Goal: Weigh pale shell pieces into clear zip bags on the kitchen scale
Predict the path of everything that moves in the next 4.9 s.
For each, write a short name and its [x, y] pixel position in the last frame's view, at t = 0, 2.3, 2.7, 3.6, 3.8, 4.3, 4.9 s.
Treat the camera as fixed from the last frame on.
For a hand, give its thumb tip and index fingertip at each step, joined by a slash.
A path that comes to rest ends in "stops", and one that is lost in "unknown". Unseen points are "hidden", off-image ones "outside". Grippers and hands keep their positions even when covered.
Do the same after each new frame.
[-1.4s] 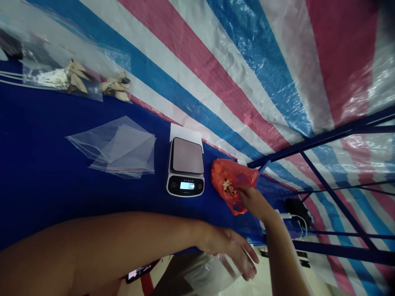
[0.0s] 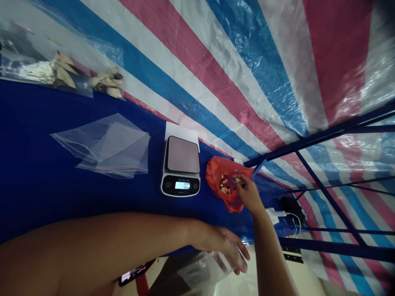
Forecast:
clear zip bag: [204, 269] [207, 268] [211, 259] [211, 242] [208, 234] [200, 227] [202, 226]
handful of pale shell pieces: [238, 181] hidden [241, 197] hidden hidden [223, 217] [240, 217]
left hand: [241, 285]/[248, 263] [245, 281]/[246, 257] [248, 258]/[242, 239] [243, 236]/[236, 226] [239, 230]/[236, 225] [239, 226]/[238, 223] [237, 225]/[237, 221]

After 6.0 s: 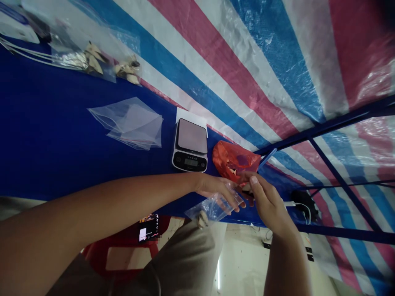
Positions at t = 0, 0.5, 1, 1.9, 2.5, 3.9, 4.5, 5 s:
clear zip bag: [213, 207] [213, 200] [196, 137] stops
handful of pale shell pieces: [203, 219] [206, 209] [191, 134] [191, 129] stops
pale shell piece: hidden hidden hidden hidden hidden [232, 168] [236, 165] [219, 165]
left hand: [239, 210]/[247, 202] [239, 175]/[246, 192] [237, 187]/[235, 199] [236, 202]/[234, 206] [235, 202]/[234, 205] [240, 203]/[233, 205] [185, 128]/[182, 123] [193, 129]/[194, 118]
right hand: [250, 178]/[239, 178] [236, 198]/[231, 181] [225, 138]/[228, 137] [230, 167]/[226, 165] [230, 170]/[229, 169] [230, 172]/[229, 165] [235, 157]/[230, 154] [219, 150]/[209, 143]

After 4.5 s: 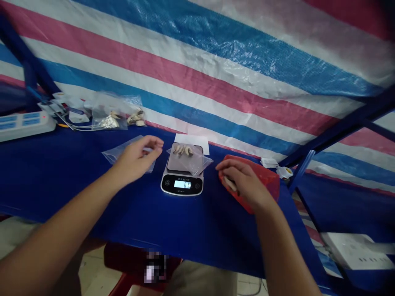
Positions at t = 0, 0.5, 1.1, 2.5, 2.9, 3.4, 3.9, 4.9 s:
clear zip bag: [189, 159] [188, 156] [203, 155] [202, 153] [199, 150] [188, 158] stops
handful of pale shell pieces: [183, 150] [184, 149] [206, 165] hidden hidden [180, 153] stops
pale shell piece: [230, 183] [211, 185] [223, 180] [231, 153] hidden hidden hidden hidden
wedge-shaped pale shell piece: hidden hidden hidden [212, 183] [212, 183] [210, 179] [215, 166] [192, 159]
left hand: [162, 152]/[163, 147] [182, 150]/[185, 140] [205, 142]/[210, 132] [215, 166]/[223, 138] [221, 146]/[215, 117] [200, 142]/[202, 124] [153, 146]/[153, 144] [152, 148]/[154, 149]
right hand: [226, 173]/[221, 170] [204, 167]/[200, 161] [218, 166]/[214, 168] [234, 145]/[237, 136] [246, 118]/[239, 115] [209, 182]/[207, 177] [215, 165]/[221, 167] [215, 152]/[215, 152]

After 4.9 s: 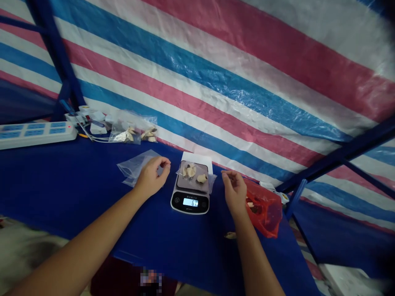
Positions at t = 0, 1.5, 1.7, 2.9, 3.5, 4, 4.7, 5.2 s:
clear zip bag: [195, 176] [195, 176] [195, 176] [211, 179] [214, 157] [205, 164] [201, 176] [201, 176]
handful of pale shell pieces: [188, 171] [188, 171] [188, 171] hidden [209, 165] [203, 168] [196, 171] [196, 171]
wedge-shaped pale shell piece: [202, 178] [202, 178] [202, 178] [227, 178] hidden hidden hidden hidden
left hand: [168, 166]/[169, 167] [167, 165]/[168, 166] [167, 165]/[168, 166] [215, 192]/[223, 174] [223, 156]/[231, 141] [220, 170]/[229, 151] [169, 161]/[168, 160] [170, 170]/[170, 170]
right hand: [223, 175]/[223, 174] [210, 182]/[209, 181] [207, 182]/[207, 180] [225, 181]/[225, 177] [236, 175]/[234, 174] [236, 175]/[234, 175] [230, 240]/[223, 233] [260, 202]/[263, 210]

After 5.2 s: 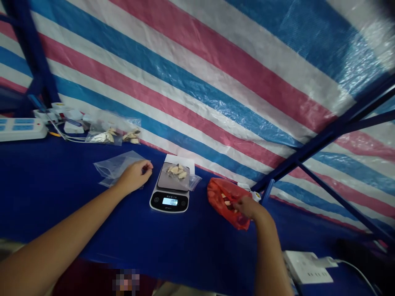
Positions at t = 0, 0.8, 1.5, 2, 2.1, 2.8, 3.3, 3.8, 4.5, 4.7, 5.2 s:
clear zip bag: [183, 176] [183, 176] [183, 176] [183, 176] [183, 176] [183, 176] [183, 176] [183, 176] [186, 176] [186, 166] [135, 128]
handful of pale shell pieces: [177, 172] [177, 172] [177, 172] [177, 172] [177, 172] [177, 172] [177, 172] [177, 172] [176, 170] [164, 159] [135, 133]
small pale shell piece: hidden hidden [229, 195] [225, 191] [220, 189] hidden hidden hidden hidden hidden hidden
left hand: [151, 170]/[151, 170] [153, 171]/[152, 171] [153, 171]/[153, 170] [153, 171]/[153, 171] [153, 171]/[153, 171] [152, 171]/[153, 171] [152, 171]/[153, 171] [151, 165]/[152, 162] [187, 188]/[195, 186] [186, 170]/[188, 170] [138, 123]/[134, 115]
right hand: [234, 199]/[237, 206] [228, 202]/[226, 202] [232, 193]/[228, 197] [226, 188]/[226, 191] [221, 188]/[223, 192] [221, 181]/[220, 186] [227, 188]/[228, 200] [221, 185]/[225, 198] [223, 182]/[221, 193] stops

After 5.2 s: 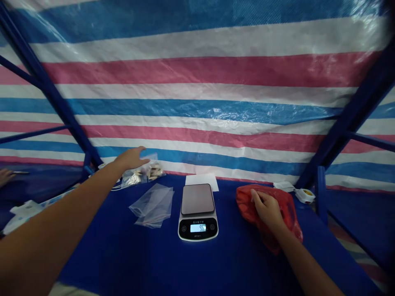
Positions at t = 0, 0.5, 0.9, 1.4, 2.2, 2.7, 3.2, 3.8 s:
clear zip bag: hidden [153, 202] [174, 192] [196, 193] [217, 221] [211, 211] [195, 202] [193, 201]
left hand: [151, 160]/[147, 154] [144, 207]/[145, 207] [172, 192]/[180, 189] [198, 194]/[205, 190] [222, 224]/[228, 197] [220, 221]/[232, 200] [221, 216]/[229, 201] [216, 209]/[223, 198]
right hand: [251, 190]/[253, 204] [251, 191]/[253, 204] [253, 192]/[257, 207] [235, 204]/[233, 204] [218, 215]/[216, 212] [217, 216]/[217, 211] [217, 217]/[216, 212] [257, 207]/[252, 197]

